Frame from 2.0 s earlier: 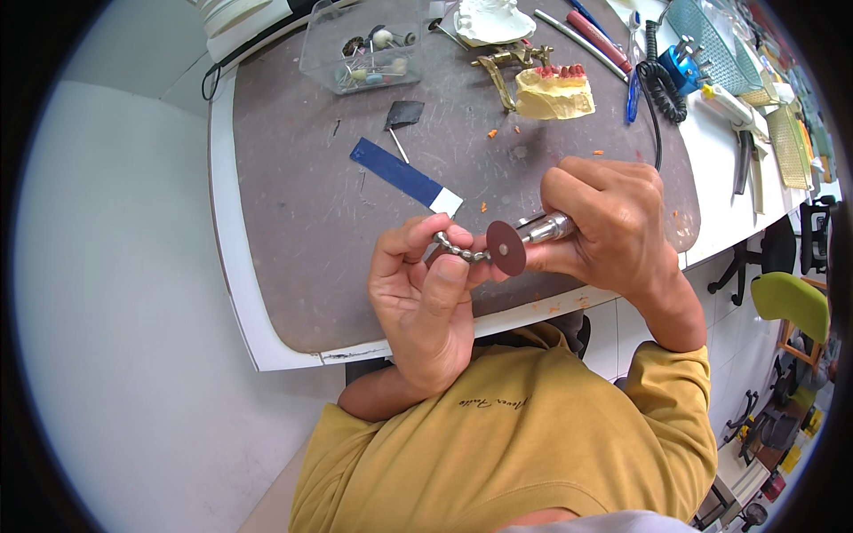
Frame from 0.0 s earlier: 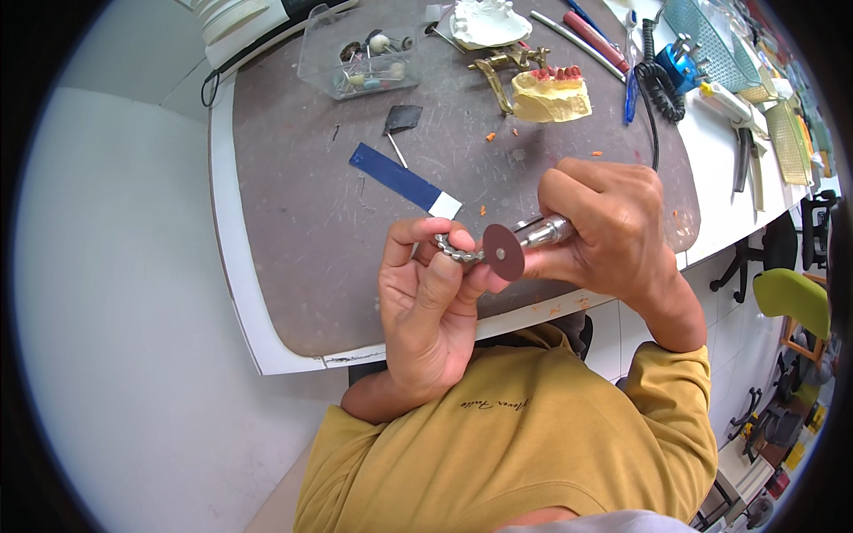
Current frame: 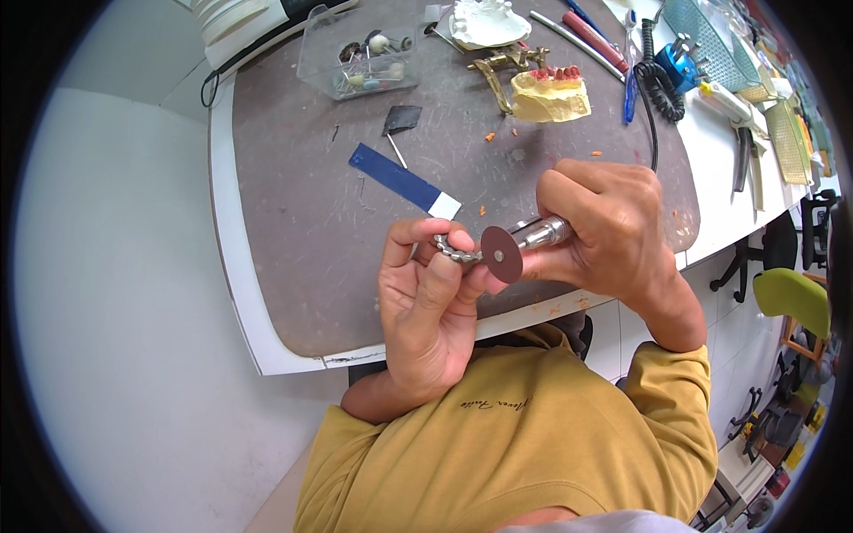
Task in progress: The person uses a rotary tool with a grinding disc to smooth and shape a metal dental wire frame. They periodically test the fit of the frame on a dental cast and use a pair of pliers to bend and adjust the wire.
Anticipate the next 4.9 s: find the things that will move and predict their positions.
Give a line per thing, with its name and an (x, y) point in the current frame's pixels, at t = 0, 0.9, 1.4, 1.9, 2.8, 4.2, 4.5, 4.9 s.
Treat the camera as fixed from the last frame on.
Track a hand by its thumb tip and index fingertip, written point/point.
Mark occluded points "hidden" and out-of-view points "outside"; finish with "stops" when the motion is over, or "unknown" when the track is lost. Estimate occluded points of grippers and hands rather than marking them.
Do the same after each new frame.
right hand: (489, 282)/(580, 226) (492, 276)/(583, 223) (492, 279)/(581, 223) (490, 272)/(580, 220) stops

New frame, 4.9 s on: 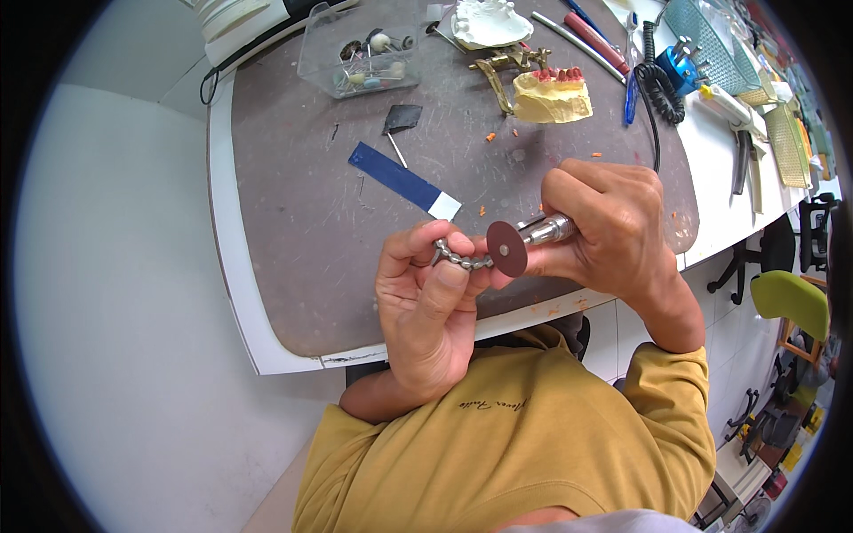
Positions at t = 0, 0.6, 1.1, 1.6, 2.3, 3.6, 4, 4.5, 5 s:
left hand: (452, 272)/(430, 218) (454, 280)/(431, 226) (460, 285)/(432, 236) (453, 278)/(435, 223) (452, 270)/(434, 219) (455, 272)/(432, 218) (455, 273)/(433, 221) (454, 275)/(432, 228) (454, 278)/(431, 230)

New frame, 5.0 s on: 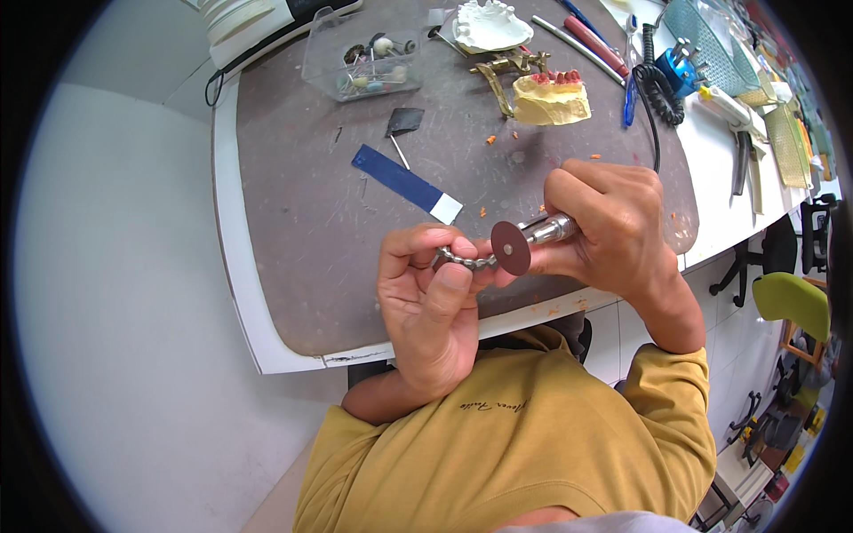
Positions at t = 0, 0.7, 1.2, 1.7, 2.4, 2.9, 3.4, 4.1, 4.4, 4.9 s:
left hand: (454, 277)/(432, 231) (447, 270)/(438, 222) (451, 270)/(437, 212) (449, 269)/(435, 214) (455, 266)/(437, 218) (453, 271)/(435, 223) (453, 272)/(435, 227) (449, 274)/(435, 232) (444, 272)/(434, 230) (446, 273)/(436, 225)

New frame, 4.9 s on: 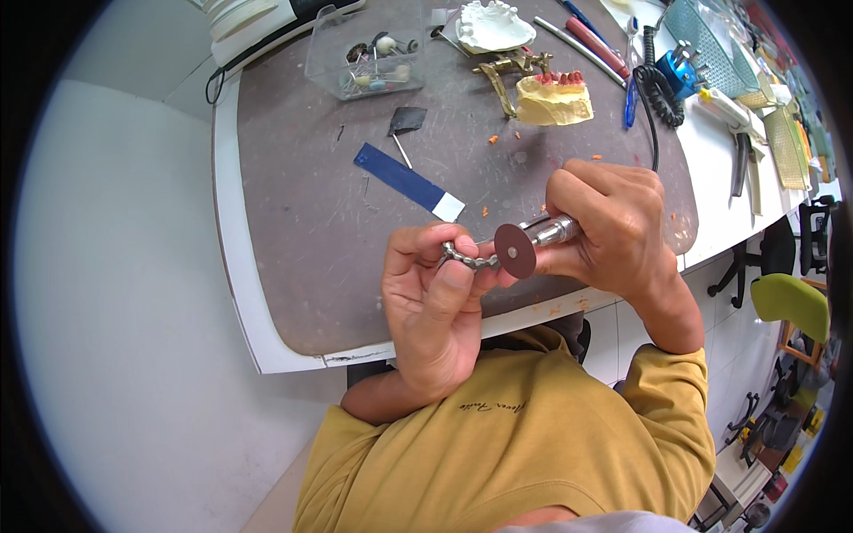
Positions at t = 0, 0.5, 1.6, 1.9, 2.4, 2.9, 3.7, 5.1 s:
left hand: (450, 273)/(439, 224) (458, 279)/(437, 232) (457, 273)/(438, 224) (459, 273)/(437, 220) (455, 274)/(437, 226) (456, 281)/(433, 229) (463, 286)/(433, 234) (465, 286)/(434, 242)

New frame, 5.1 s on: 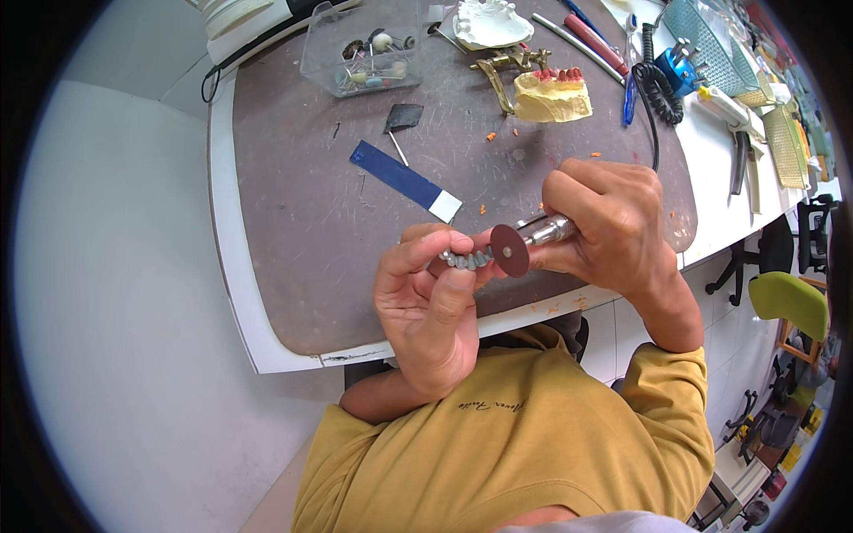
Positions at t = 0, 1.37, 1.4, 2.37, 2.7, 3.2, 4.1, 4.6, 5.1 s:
rotary tool with grinding disc: hidden (634, 82) (636, 76) (652, 90) (650, 93) (704, 147) stops
metal dental frame: (467, 260) (473, 230) (475, 228) (492, 261) (499, 243) (557, 194) (575, 48) (556, 53) (550, 63)
left hand: (464, 284)/(433, 239) (466, 239)/(446, 201) (467, 237)/(446, 197) (477, 265)/(476, 218) (479, 255)/(473, 215) (525, 200)/(526, 161) (566, 48)/(557, 33) (537, 51)/(530, 46) (536, 67)/(526, 59)
right hand: (499, 263)/(578, 221) (633, 74)/(646, 70) (631, 80)/(641, 70) (634, 87)/(636, 61) (635, 90)/(637, 66) (645, 119)/(631, 82) (596, 60)/(582, 47) (582, 55)/(571, 47) (577, 65)/(564, 57)

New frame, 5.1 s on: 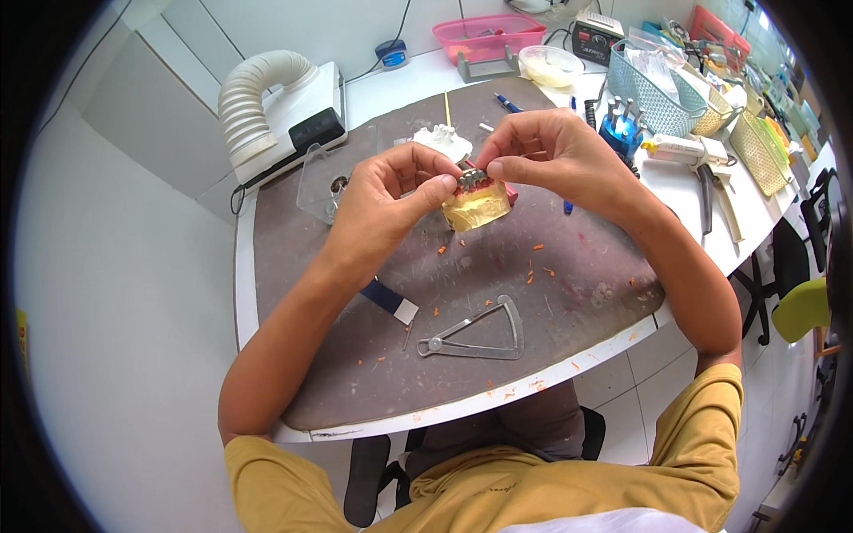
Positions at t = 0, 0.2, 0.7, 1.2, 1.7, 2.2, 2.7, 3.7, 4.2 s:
metal dental frame: (472, 177) (471, 179) (472, 181) (476, 182) (471, 184) (471, 184) (474, 184) (448, 230) (451, 232)
dental casts on hinged brass articulator: (475, 203) (475, 203) (475, 203) (475, 203) (475, 200) (475, 201) (476, 202) (452, 214) (448, 221)
left hand: (457, 185)/(455, 178) (456, 187)/(454, 180) (453, 186)/(456, 181) (462, 199)/(460, 175) (475, 232)/(463, 174) (476, 232)/(464, 177) (475, 232)/(462, 173) (447, 277)/(450, 241) (441, 279)/(443, 252)
right hand: (494, 172)/(487, 167) (494, 174)/(488, 169) (495, 172)/(487, 171) (502, 192)/(488, 156) (495, 226)/(485, 170) (495, 224)/(487, 172) (496, 223)/(489, 169) (456, 142)/(467, 134) (470, 200)/(457, 151)

